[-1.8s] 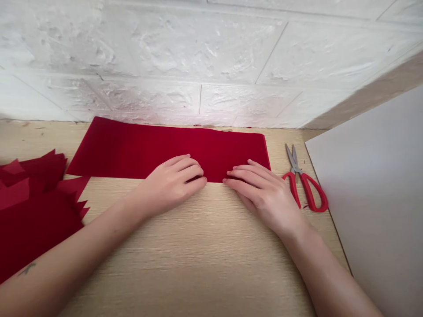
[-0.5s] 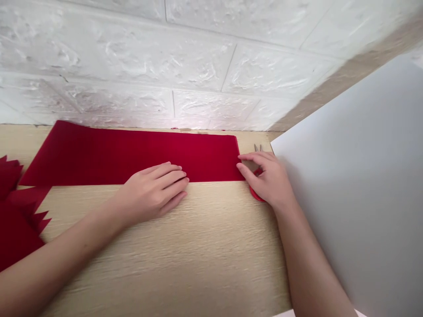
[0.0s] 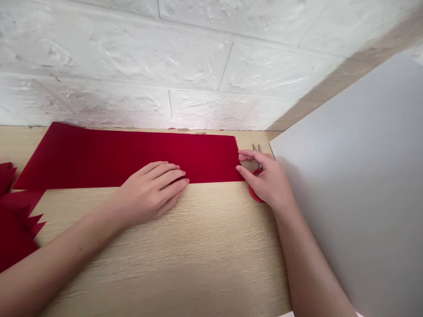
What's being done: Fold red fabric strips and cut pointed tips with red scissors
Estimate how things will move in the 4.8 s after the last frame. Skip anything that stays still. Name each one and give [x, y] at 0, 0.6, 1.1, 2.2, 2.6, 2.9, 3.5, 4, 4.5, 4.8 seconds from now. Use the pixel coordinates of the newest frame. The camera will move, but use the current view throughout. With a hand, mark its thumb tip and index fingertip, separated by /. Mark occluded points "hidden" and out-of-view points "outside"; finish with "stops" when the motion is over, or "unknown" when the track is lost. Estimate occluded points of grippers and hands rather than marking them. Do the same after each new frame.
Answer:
long red fabric strip: [135, 157] [138, 153] [149, 152] [134, 157] [134, 159] [131, 160] [138, 155] stops
left hand: [182, 188]/[189, 183] [223, 145]/[225, 135] [226, 149]/[221, 141] [227, 132]/[228, 138] stops
right hand: [239, 166]/[237, 152] [241, 165]/[238, 156] [248, 153]/[248, 145] [232, 136]/[234, 134] [236, 134]/[233, 136] [236, 134]/[231, 136] [234, 135]/[229, 136] stops

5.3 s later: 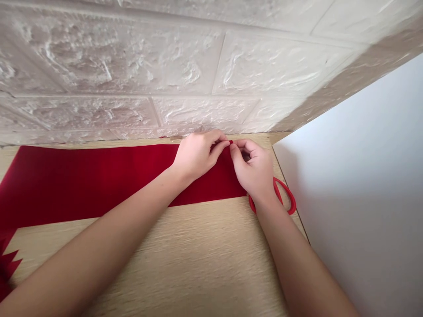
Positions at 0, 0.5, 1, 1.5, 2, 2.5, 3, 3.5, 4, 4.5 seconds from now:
left hand: [225, 142]/[225, 146] [221, 136]/[223, 139] [221, 136]/[222, 138] [221, 136]/[222, 138] [221, 137]/[223, 140] [224, 140]/[226, 136] [233, 205]/[226, 169] [233, 200]/[228, 166] [237, 195]/[232, 165] [235, 177]/[236, 154]
right hand: [231, 145]/[227, 149] [230, 148]/[227, 159] [237, 175]/[244, 188] [235, 179]/[249, 190] [231, 179]/[247, 191] [229, 180]/[245, 194] [235, 180]/[247, 194] [235, 180]/[247, 193] [239, 180]/[251, 195] [239, 181]/[249, 194]

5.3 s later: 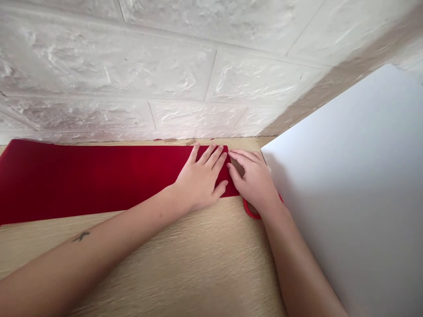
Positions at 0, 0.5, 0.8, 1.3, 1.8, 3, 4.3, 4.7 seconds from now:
long red fabric strip: [116, 178] [123, 175] [125, 175] [124, 175] [120, 174] [128, 172] [126, 170] [121, 171]
left hand: [228, 180]/[225, 153] [228, 180]/[227, 155] [229, 180]/[228, 155] [229, 181]/[229, 155] [215, 157]/[217, 145] [231, 144]/[233, 149] [224, 142]/[224, 148] [215, 132]/[214, 137]
right hand: [230, 163]/[225, 153] [232, 158]/[229, 148] [234, 156]/[228, 148] [235, 156]/[229, 147] [235, 156]/[229, 149] [234, 152]/[229, 157] [232, 152]/[225, 158] [231, 163]/[228, 172]

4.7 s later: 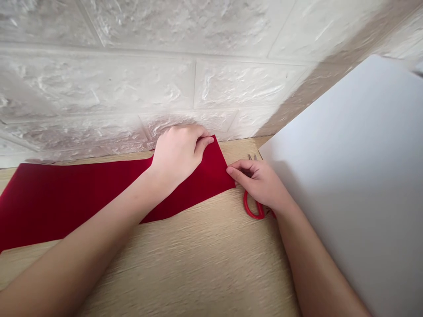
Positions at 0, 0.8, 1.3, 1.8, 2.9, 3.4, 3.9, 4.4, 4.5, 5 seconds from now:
long red fabric strip: [116, 185] [116, 186] [115, 187] [113, 189] [122, 191] [128, 192] [128, 191] [130, 192] [130, 191] [124, 193]
left hand: [207, 138]/[207, 143] [207, 144]/[203, 148] [211, 144]/[210, 149] [208, 143]/[208, 149] [181, 193]/[179, 162] [116, 202]/[119, 167] [39, 205]/[47, 167] [37, 208]/[39, 169] [38, 208]/[40, 169] [44, 238]/[37, 171]
right hand: [225, 168]/[224, 177] [229, 173]/[228, 182] [221, 151]/[221, 159] [210, 137]/[210, 152] [217, 145]/[221, 153] [218, 147]/[222, 154] [222, 147]/[226, 154] stops

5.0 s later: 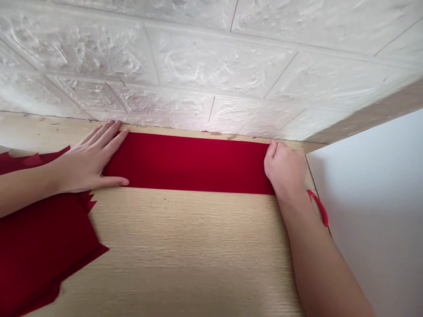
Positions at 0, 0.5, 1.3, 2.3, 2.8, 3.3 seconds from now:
left hand: [129, 178]/[129, 129] [128, 174]/[130, 130] [192, 213]/[215, 186] [134, 158]/[106, 129] [128, 152]/[105, 117] [167, 181]/[174, 187]

